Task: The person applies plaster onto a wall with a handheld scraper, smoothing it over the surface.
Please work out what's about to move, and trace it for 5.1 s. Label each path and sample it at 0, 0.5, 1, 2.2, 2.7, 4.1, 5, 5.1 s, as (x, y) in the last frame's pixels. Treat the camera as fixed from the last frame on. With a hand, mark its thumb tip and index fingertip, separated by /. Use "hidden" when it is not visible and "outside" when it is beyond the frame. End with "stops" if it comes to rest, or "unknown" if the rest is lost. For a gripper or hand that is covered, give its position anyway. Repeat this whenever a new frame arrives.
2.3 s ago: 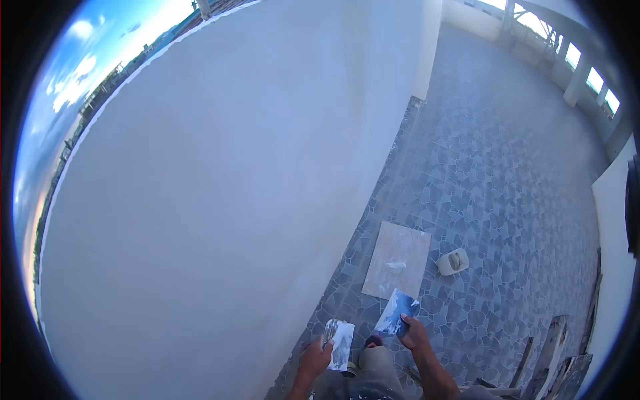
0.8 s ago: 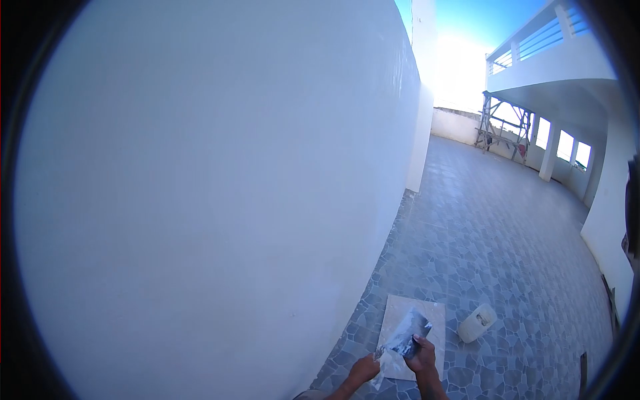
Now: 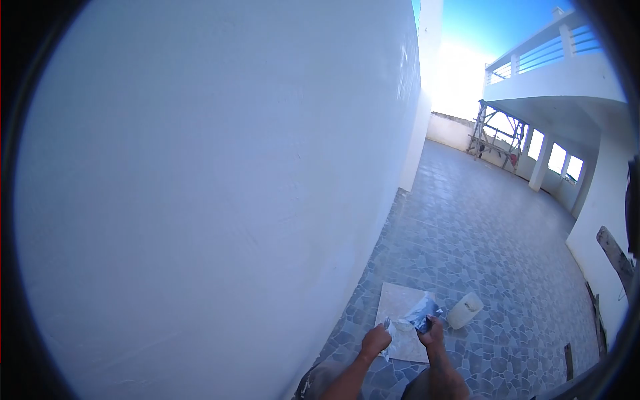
plaster-covered metal scraper: (387, 337) (386, 339) (387, 339) (386, 340) (384, 341) (384, 337) (372, 315) (381, 308)
dark blue steel scraper: (422, 312) (424, 313) (423, 311) (427, 308) (427, 307) (422, 308) (430, 96) (431, 89)
left hand: (385, 333)/(383, 331) (385, 333)/(382, 331) (385, 333)/(382, 332) (386, 334)/(380, 333) (383, 334)/(377, 333) (381, 331)/(375, 331) (367, 311)/(354, 310) (373, 303)/(363, 303)
right hand: (429, 316)/(428, 310) (429, 315)/(428, 310) (429, 315)/(427, 308) (432, 312)/(429, 306) (431, 312)/(428, 306) (428, 311)/(425, 304) (432, 99)/(430, 98) (434, 92)/(433, 91)

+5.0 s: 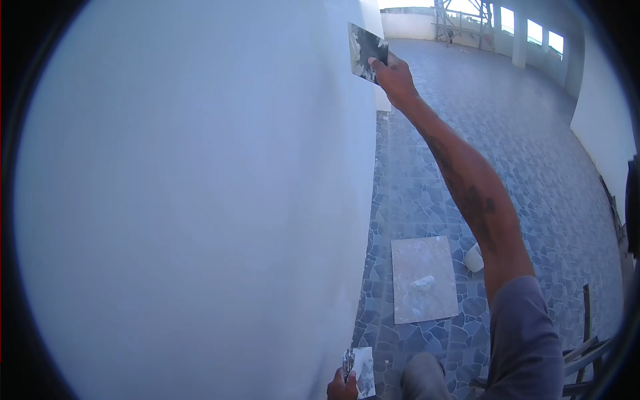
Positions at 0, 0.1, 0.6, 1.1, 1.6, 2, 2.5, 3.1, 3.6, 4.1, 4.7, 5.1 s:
plaster-covered metal scraper: (360, 371) (365, 369) (399, 333) (395, 308) (396, 290) (406, 278) (386, 292) (393, 290) (388, 293) (391, 304) (402, 276) (413, 317)
dark blue steel scraper: (367, 53) (366, 39) (342, 7) (336, 26) (361, 73) (335, 6) (356, 82) (346, 39) (339, 2) (350, 72) (415, 194) (437, 321)
left hand: (353, 374)/(346, 366) (355, 372)/(349, 364) (393, 337)/(377, 335) (386, 311)/(375, 311) (388, 290)/(375, 289) (397, 280)/(382, 278) (380, 288)/(370, 303) (387, 285)/(376, 299) (381, 290)/(371, 304) (384, 301)/(374, 315) (386, 275)/(388, 277) (400, 320)/(404, 318)
right hand: (371, 60)/(368, 54) (372, 45)/(371, 40) (359, 16)/(346, 4) (346, 36)/(332, 19) (374, 80)/(357, 65) (352, 17)/outside (369, 89)/(356, 75) (353, 44)/(347, 42) (353, 11)/outside (360, 84)/(347, 68) (425, 207)/(419, 205) (443, 353)/(435, 325)

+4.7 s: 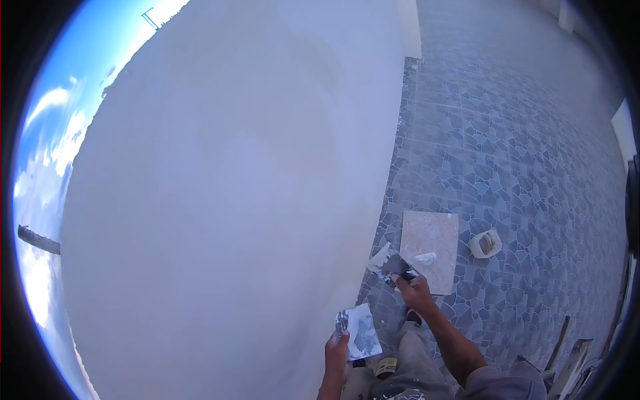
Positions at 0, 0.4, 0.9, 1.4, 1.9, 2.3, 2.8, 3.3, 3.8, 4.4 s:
plaster-covered metal scraper: (359, 331) (363, 352) (376, 330) (385, 315) (378, 317) stops
dark blue steel scraper: (392, 265) (369, 367) (385, 342) (390, 325) (387, 328) (386, 327) (392, 327) (398, 321) (412, 311) (413, 312)
left hand: (347, 331)/(351, 326) (352, 354)/(359, 349) (371, 333)/(375, 328) (381, 316)/(384, 312) (375, 320)/(378, 316) (374, 323)/(376, 318) (374, 328)/(374, 322) (375, 328)/(375, 321) (371, 327)/(371, 318) (368, 323)/(372, 317)
right hand: (395, 282)/(393, 275) (370, 381)/(362, 372) (386, 350)/(380, 345) (390, 330)/(387, 325) (388, 332)/(382, 329) (392, 334)/(383, 329) (398, 334)/(390, 330) (402, 327)/(397, 322) (410, 318)/(410, 314) (413, 316)/(414, 314)

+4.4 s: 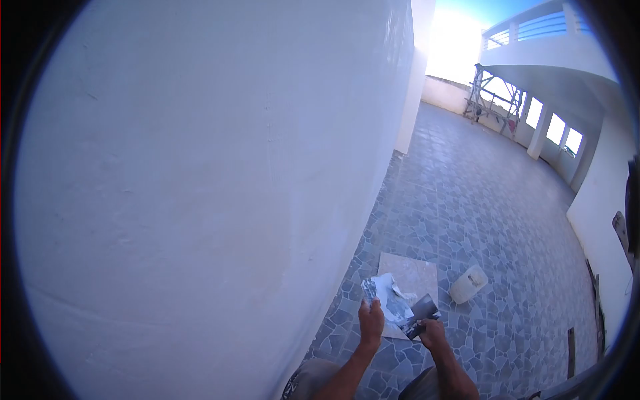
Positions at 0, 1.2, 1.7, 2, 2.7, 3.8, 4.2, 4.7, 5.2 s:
plaster-covered metal scraper: (387, 299) (395, 305) (413, 298) (418, 294) (422, 290) (444, 290) (451, 296) (452, 297) (455, 291)
dark blue steel scraper: (420, 315) (421, 314) (439, 309) (444, 307) (450, 301) (478, 305) (485, 314) (484, 313) (485, 305)
left hand: (376, 298)/(377, 297) (394, 313)/(388, 316) (391, 318)/(387, 321) (379, 394)/(372, 398) outside outside (383, 374)/(379, 376) (422, 322)/(418, 321) (417, 338)/(416, 336)
right hand: (421, 321)/(421, 319) (420, 315)/(420, 310) (435, 310)/(436, 306) (441, 308)/(441, 303) (447, 305)/(447, 298) (474, 308)/(471, 305) (479, 318)/(480, 310) (479, 317)/(480, 308) (481, 310)/(482, 302)

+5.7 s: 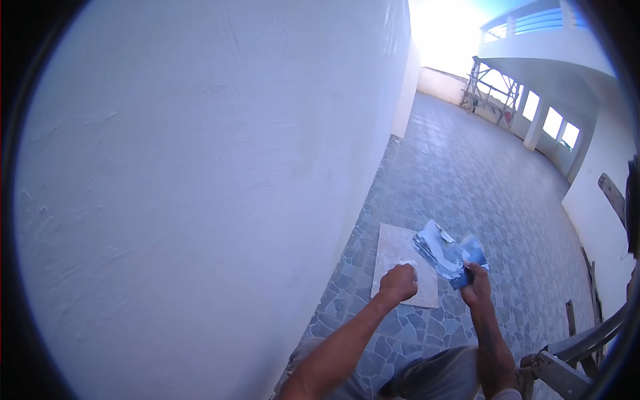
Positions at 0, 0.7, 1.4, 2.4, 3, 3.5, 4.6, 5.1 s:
plaster-covered metal scraper: (438, 249) (435, 249) (439, 246) (444, 244) (442, 244) (438, 242) (438, 238) (414, 241)
dark blue steel scraper: (470, 257) (465, 259) (470, 259) (473, 260) (473, 260) (469, 260) (445, 257) (429, 240)
left hand: (412, 281)/(410, 282) (396, 266)/(395, 258) (357, 110)/(359, 80) (327, 91)/(332, 60) (344, 71)/(346, 48) (372, 84)/(371, 62) (431, 247)/(432, 233) (413, 244)/(420, 228)
right hand: (468, 264)/(466, 257) (464, 264)/(461, 258) (465, 263)/(464, 256) (470, 264)/(467, 257) (468, 264)/(466, 258) (465, 265)/(462, 256) (450, 258)/(448, 252) (433, 237)/(426, 236)

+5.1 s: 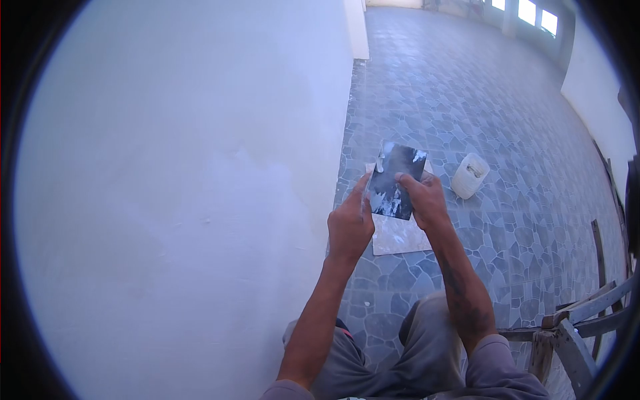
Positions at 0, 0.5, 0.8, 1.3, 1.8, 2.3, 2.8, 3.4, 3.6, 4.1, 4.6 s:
plaster-covered metal scraper: (365, 192) (329, 184) (339, 175) (338, 168) (332, 168) (341, 169) stops
dark blue steel scraper: (396, 180) (378, 125) outside outside outside outside outside outside outside (230, 15) outside
left hand: (367, 196)/(367, 173) (327, 194)/(323, 178) (336, 190)/(330, 177) (335, 184)/(330, 171) (330, 185)/(325, 168) (339, 185)/(333, 168) (338, 182)/(334, 166) (337, 184)/(332, 169) stops
right hand: (399, 176)/(392, 175) (389, 119)/(384, 120) outside outside outside outside outside outside outside (233, 13)/(231, 5) outside

